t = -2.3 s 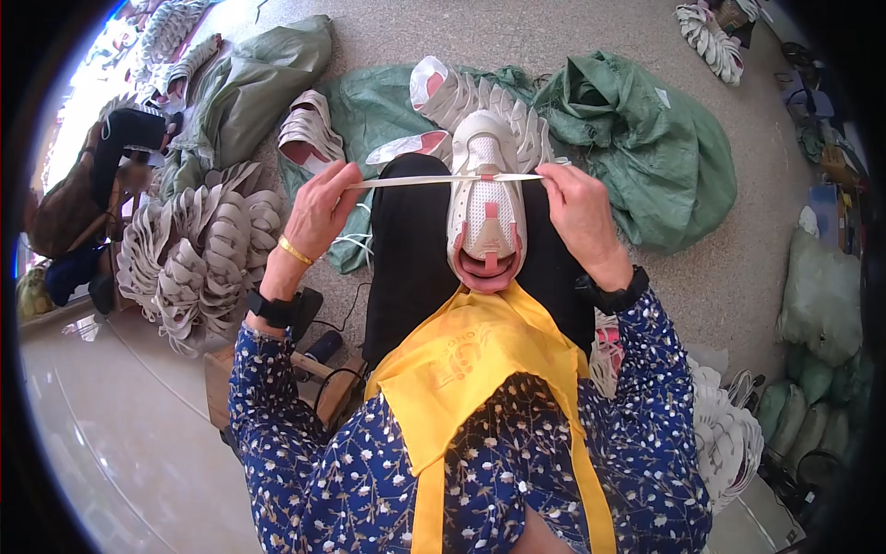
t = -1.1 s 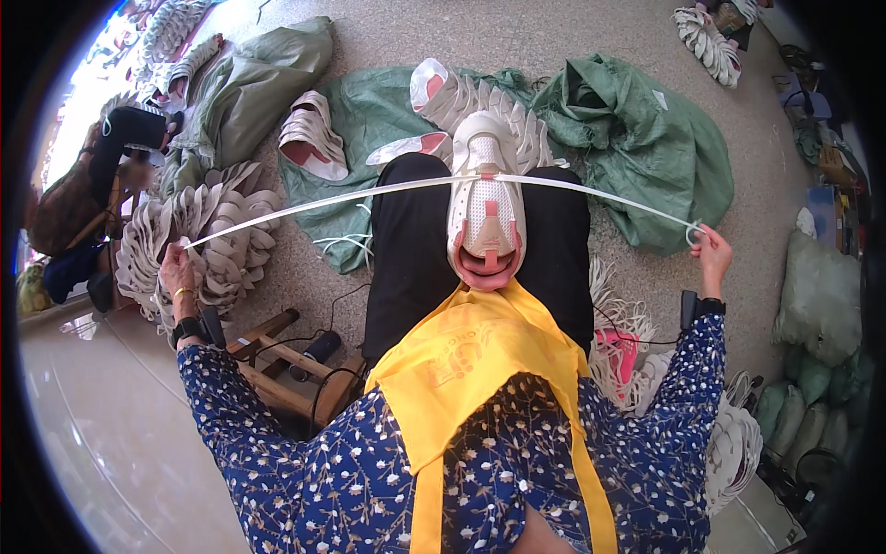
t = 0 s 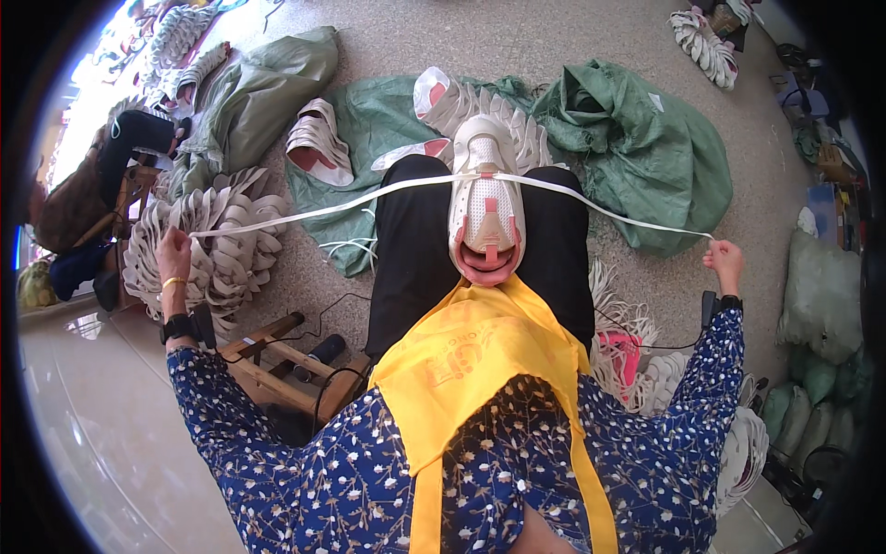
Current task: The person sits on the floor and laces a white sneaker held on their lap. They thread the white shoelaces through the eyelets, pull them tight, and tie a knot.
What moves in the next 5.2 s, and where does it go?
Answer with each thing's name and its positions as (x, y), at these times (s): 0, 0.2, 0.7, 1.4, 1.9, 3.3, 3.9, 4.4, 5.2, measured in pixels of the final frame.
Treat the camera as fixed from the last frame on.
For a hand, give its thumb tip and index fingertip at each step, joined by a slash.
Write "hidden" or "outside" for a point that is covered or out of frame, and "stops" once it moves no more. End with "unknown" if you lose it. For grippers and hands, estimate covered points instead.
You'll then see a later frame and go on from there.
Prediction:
white shoelace: (483, 176) (483, 174) (482, 176) (485, 176) (483, 176) (485, 177) (488, 174) (493, 174) (503, 175)
left hand: (179, 237)/(177, 238) (166, 227)/(164, 234) (425, 234)/(417, 238) (455, 182)/(446, 176) (454, 176)/(444, 174) (464, 173)/(457, 173) (465, 176)/(454, 170) (488, 185)/(477, 179) (503, 189)/(495, 180)
right hand: (712, 238)/(709, 244) (722, 226)/(717, 227) (542, 210)/(540, 207) (518, 169)/(512, 162) (509, 171)/(507, 166) (506, 173)/(507, 168) (508, 194)/(515, 172) (517, 196)/(515, 170) (519, 188)/(515, 177)

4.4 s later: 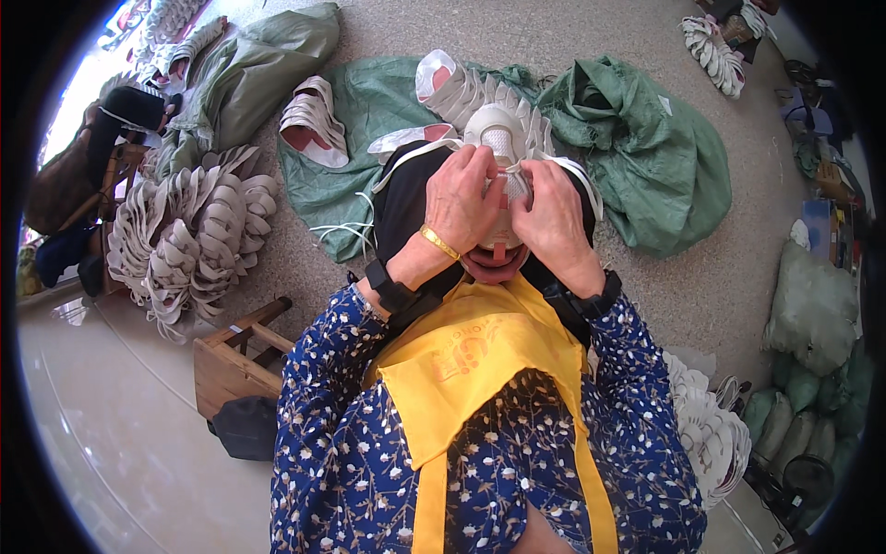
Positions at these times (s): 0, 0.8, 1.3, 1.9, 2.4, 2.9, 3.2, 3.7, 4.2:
white shoelace: (504, 168) (513, 169) (516, 164) (496, 170) (499, 167) (493, 176) (491, 174) (490, 171) (510, 194)
left hand: (498, 179)/(487, 172) (512, 183)/(505, 174) (505, 189)/(508, 171) (456, 210)/(462, 196) (481, 197)/(479, 158) (475, 175)/(473, 155) (476, 178)/(476, 159) (472, 173)/(473, 155) (469, 173)/(467, 150)
right hand: (525, 193)/(526, 165) (528, 184)/(526, 173) (525, 172)/(527, 169) (517, 177)/(524, 169) (513, 167)/(518, 177) (490, 178)/(490, 171) (485, 177)/(491, 175) (482, 169)/(492, 168) (548, 257)/(558, 263)

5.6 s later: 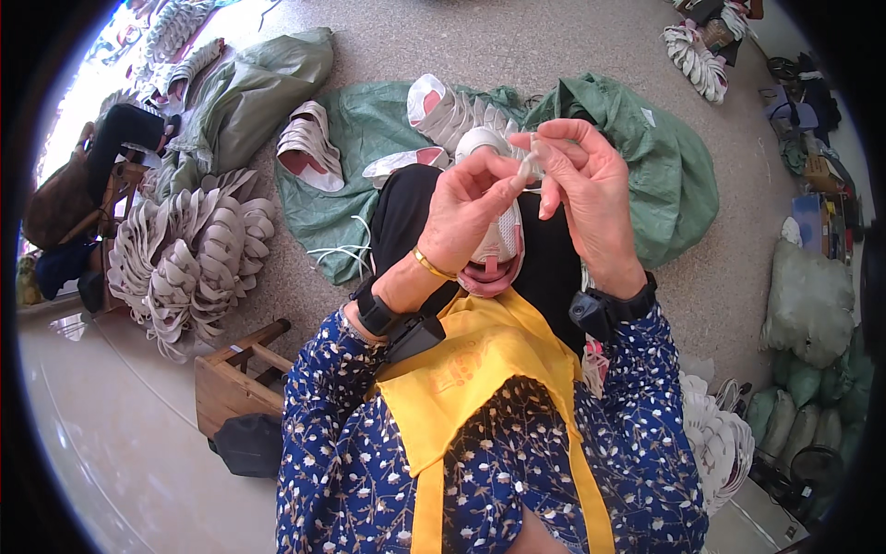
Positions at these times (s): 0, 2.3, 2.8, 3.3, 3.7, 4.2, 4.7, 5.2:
white shoelace: (526, 166) hidden hidden (490, 183) (476, 196) (483, 192) stops
left hand: (522, 177)/(521, 180) (457, 188)/(450, 175) (475, 173)/(469, 164) (455, 195)/(437, 193) (343, 253)/(332, 265) (423, 196)/(416, 196) (468, 179)/(465, 173) (473, 190)/(464, 186)

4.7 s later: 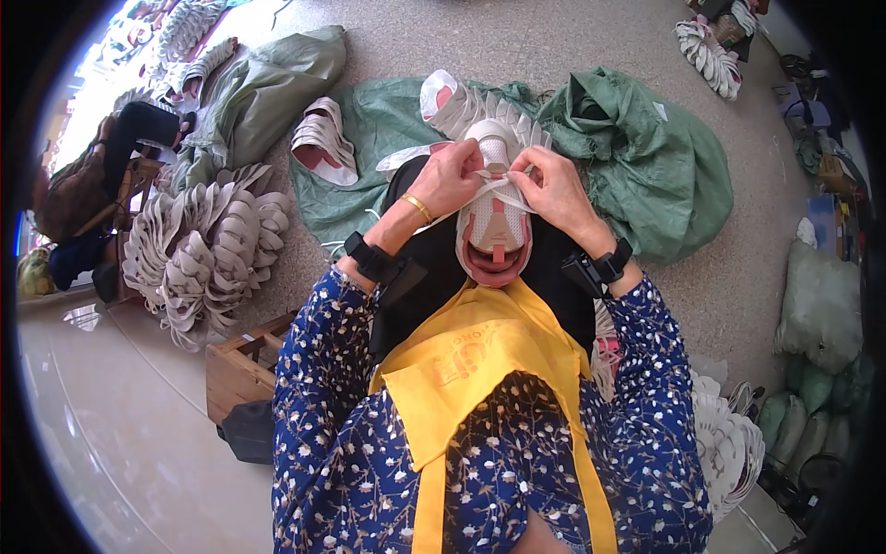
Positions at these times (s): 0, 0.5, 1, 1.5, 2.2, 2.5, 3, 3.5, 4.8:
left hand: (478, 172)/(475, 166) (483, 183)/(474, 179) (481, 177)/(472, 180) (481, 181)/(471, 176) (485, 190)/(473, 183) (477, 197)/(466, 188) (454, 210)/(442, 208) (457, 206)/(449, 197) (249, 205)/(245, 206)
right hand: (513, 172)/(521, 170) (511, 173)/(517, 177) (511, 172)/(517, 178) (517, 203)/(532, 196) (531, 201)/(538, 200) (524, 194)/(532, 193) (515, 201)/(525, 198) (537, 203)/(538, 199) (657, 233)/(659, 229)

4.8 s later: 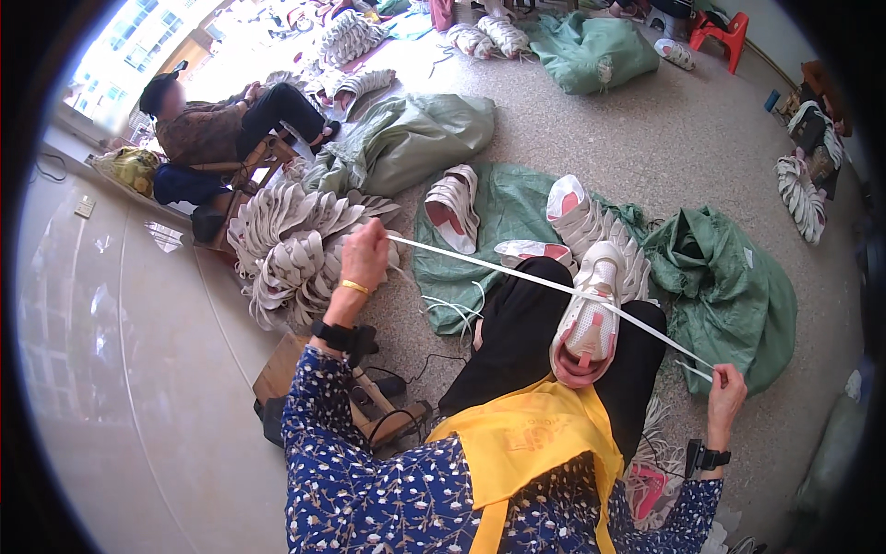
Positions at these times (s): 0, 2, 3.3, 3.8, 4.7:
left hand: (383, 237)/(379, 237) (342, 229)/(339, 222) (574, 285)/(565, 283) (577, 287)/(567, 284) (575, 295)/(564, 291)
right hand: (717, 371)/(720, 369) (746, 403)/(743, 409) (633, 305)/(631, 294) (634, 306)/(629, 297) (626, 309)/(625, 306)

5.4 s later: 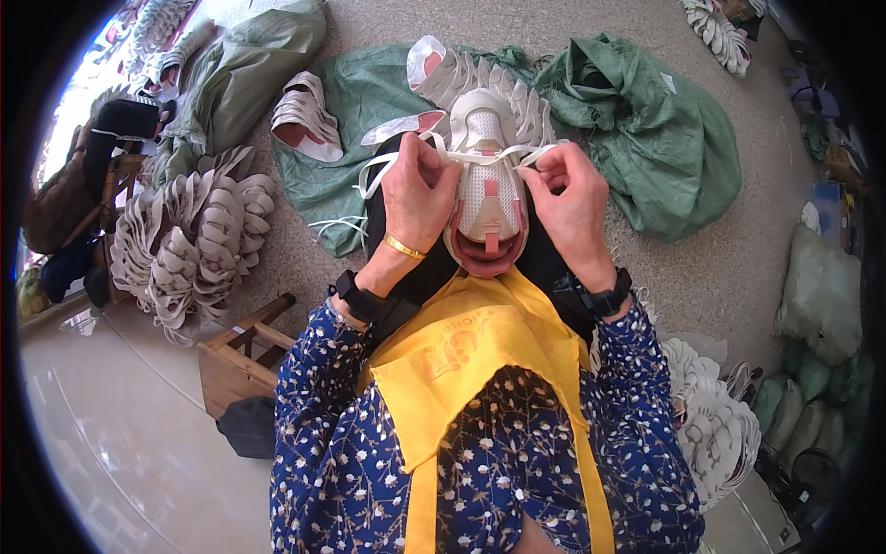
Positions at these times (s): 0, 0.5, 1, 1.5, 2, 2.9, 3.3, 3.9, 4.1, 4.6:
white shoelace: (487, 158) (488, 157) (490, 157) (484, 155) (480, 154) (496, 165) (514, 157) (497, 174) (490, 170) (492, 169)
left hand: (457, 163)/(431, 164) (466, 165)/(454, 160) (470, 182)/(464, 161) (462, 181)/(454, 159) (460, 175)/(458, 160) (453, 170)/(452, 160) (503, 167)/(506, 154) (433, 148)/(426, 156) (268, 167)/(275, 165) (385, 165)/(368, 161)
right hand: (524, 172)/(540, 163) (522, 177)/(527, 164) (525, 177)/(522, 169) (483, 200)/(486, 195) (472, 167)/(479, 166) (561, 173)/(568, 186) (538, 136)/(538, 145) (581, 176)/(587, 192) (689, 223)/(690, 235) (608, 189)/(602, 183)

